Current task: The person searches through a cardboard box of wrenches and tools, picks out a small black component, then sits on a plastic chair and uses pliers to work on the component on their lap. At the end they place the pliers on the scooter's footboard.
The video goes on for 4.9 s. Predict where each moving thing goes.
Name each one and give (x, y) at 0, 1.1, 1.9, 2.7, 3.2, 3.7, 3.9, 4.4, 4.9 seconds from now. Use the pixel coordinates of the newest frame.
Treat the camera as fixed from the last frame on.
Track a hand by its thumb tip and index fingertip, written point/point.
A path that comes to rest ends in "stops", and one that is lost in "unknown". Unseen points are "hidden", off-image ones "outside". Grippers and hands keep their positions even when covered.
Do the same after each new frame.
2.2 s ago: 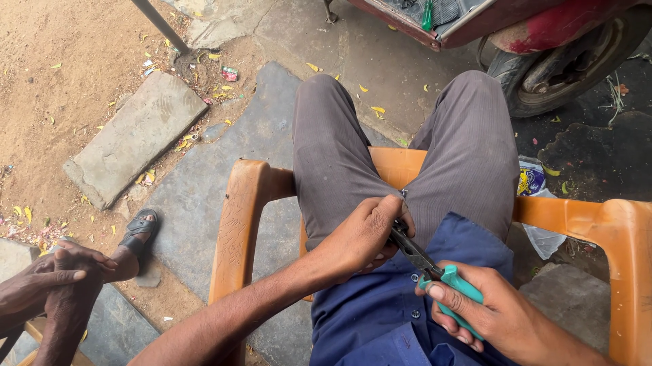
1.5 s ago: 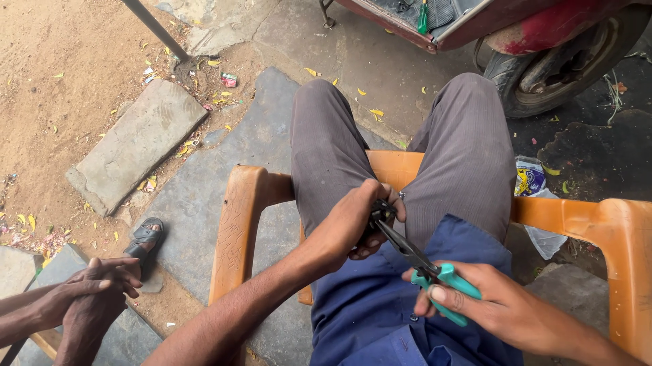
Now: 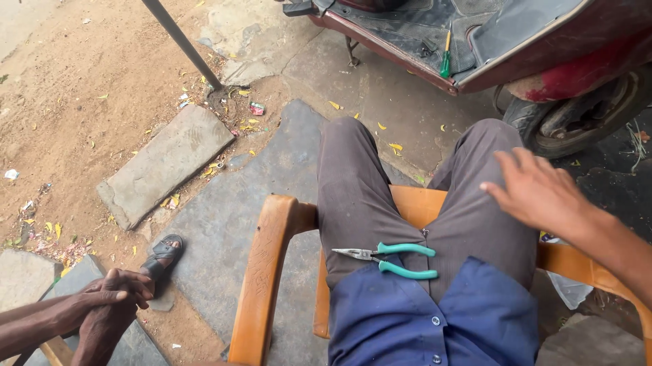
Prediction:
small black switch body: hidden (372, 160) (357, 150) (345, 133) (337, 122) (377, 148) (386, 154) (409, 165) (409, 168)
small black plastic switch cover: hidden hidden hidden (420, 54) (406, 54) (422, 164) (427, 179) (437, 187) (448, 202)
left hand: (121, 295)/(144, 285) (356, 136)/(377, 144) (340, 139)/(361, 138) unknown
right hand: (483, 190)/(500, 154) (447, 221)/(446, 196) (439, 67)/(440, 60) (416, 61)/(418, 48) (415, 57)/(409, 48) (434, 161)/(422, 154) (438, 176)/(427, 169) (450, 188)/(439, 184) (458, 212)/(450, 199)

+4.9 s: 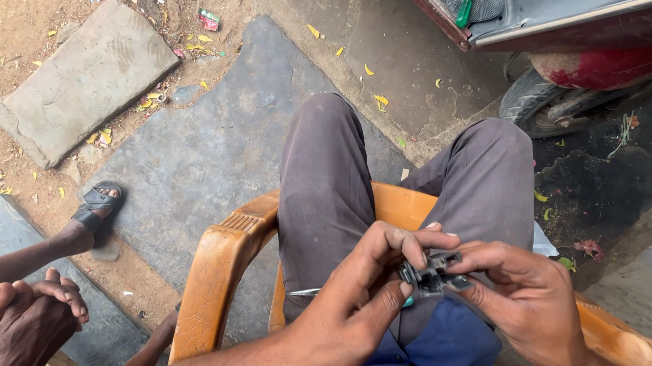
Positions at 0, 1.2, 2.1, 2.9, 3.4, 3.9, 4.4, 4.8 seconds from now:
small black switch body: (421, 278) (419, 265) (421, 252) (409, 260) (411, 262) (408, 253) stops
small black plastic switch cover: (450, 270) (443, 257) (442, 244) (426, 259) (428, 261) (425, 255) (436, 243) (426, 249)
left hand: (410, 288)/(419, 264) (414, 287)/(407, 264) (426, 272)/(431, 233) (405, 258)/(426, 244) (411, 264)/(431, 245) (407, 254)/(426, 236) (402, 248)/(424, 229) (403, 250)/(423, 231)
right hand: (460, 287)/(455, 268) (454, 275)/(453, 263) (459, 261)/(457, 257) (435, 283)/(419, 241) (438, 287)/(425, 243) (436, 276)/(430, 240) (442, 269)/(441, 225) (432, 271)/(427, 233)

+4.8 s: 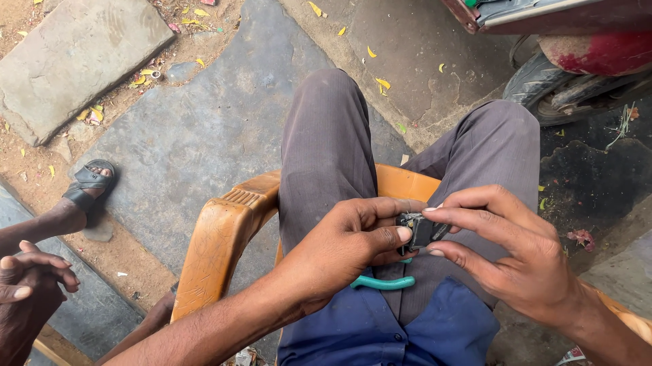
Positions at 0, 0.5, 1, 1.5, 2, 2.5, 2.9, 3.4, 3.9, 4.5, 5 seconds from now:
small black switch body: (411, 231) (413, 231) (416, 231) (426, 233) (427, 236) (425, 228) (421, 233) (428, 233) (428, 239) (427, 232) (431, 232)
small black plastic switch cover: (430, 231) (429, 238) (432, 235) (456, 235) (459, 238) (456, 237) (455, 236) (453, 235) (458, 239) (457, 233) (462, 236)
left hand: (407, 231)/(427, 213) (411, 237)/(431, 219) (424, 253)/(439, 219) (426, 249)/(439, 217) (429, 251)/(441, 219) (425, 244)/(442, 205) (417, 238)/(437, 211) (425, 250)/(440, 214) (429, 253)/(444, 221) (424, 246)/(433, 221) (430, 246)/(442, 216)
right hand: (435, 253)/(433, 213) (448, 235)/(432, 219) (443, 242)/(436, 227) (447, 254)/(455, 219) (449, 255)/(455, 227) (442, 245)/(444, 223) (445, 245)/(442, 230) (446, 252)/(442, 223) (448, 257)/(459, 228) (454, 250)/(451, 222) (452, 253)/(455, 218)

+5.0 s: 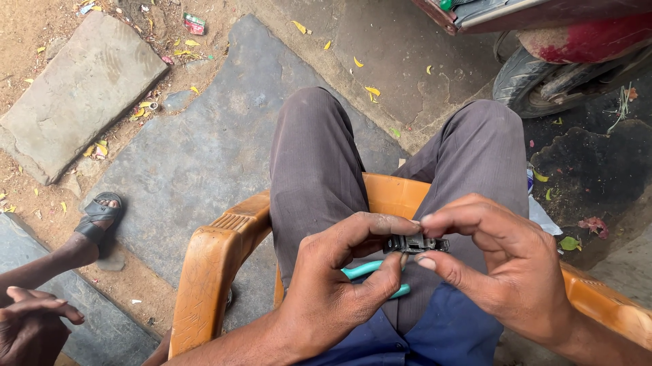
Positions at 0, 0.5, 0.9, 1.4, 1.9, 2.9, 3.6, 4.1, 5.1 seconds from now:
small black switch body: (405, 243) (405, 241) (405, 240) (405, 242) (410, 241) (392, 233) (391, 232) (402, 238) (406, 247)
small black plastic switch cover: (435, 244) (435, 242) (435, 238) (436, 241) (438, 246) (412, 232) (411, 241) (432, 239) (436, 245)
left hand: (402, 258)/(411, 228) (399, 258)/(408, 226) (402, 259)/(409, 225) (403, 256)/(409, 223) (406, 258)/(413, 226) (387, 227)/(392, 216) (387, 237)/(392, 216) (400, 253)/(404, 229) (404, 263)/(409, 231)
right hand: (431, 261)/(429, 226) (429, 263)/(435, 228) (430, 259)/(434, 228) (428, 260)/(426, 224) (431, 259)/(426, 229) (413, 242)/(400, 221) (402, 259)/(407, 217) (425, 255)/(420, 223) (435, 256)/(431, 233)

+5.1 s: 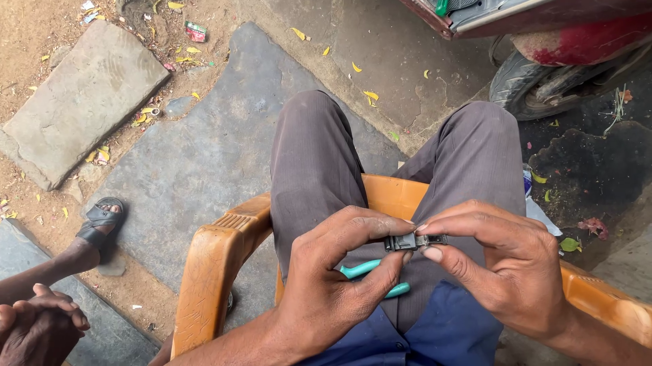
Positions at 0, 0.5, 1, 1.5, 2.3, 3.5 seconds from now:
teal-handled needle-nose pliers: (350, 278) (350, 278) (350, 278) (350, 278) (350, 278) (343, 304)
small black switch body: (403, 242) (396, 230) (399, 231) (397, 227) (405, 231) (307, 173)
small black plastic switch cover: (433, 240) (426, 227) (425, 221) (422, 219) (425, 217) (317, 162)
left hand: (402, 257)/(406, 225) (400, 249)/(401, 219) (404, 247)/(394, 222) (397, 243)/(396, 219) (396, 234)/(397, 213) (299, 178)/(303, 149)
right hand: (433, 252)/(428, 229) (435, 243)/(426, 226) (435, 237)/(423, 223) (430, 234)/(419, 224) (436, 232)/(423, 222) (387, 308)/(362, 264)

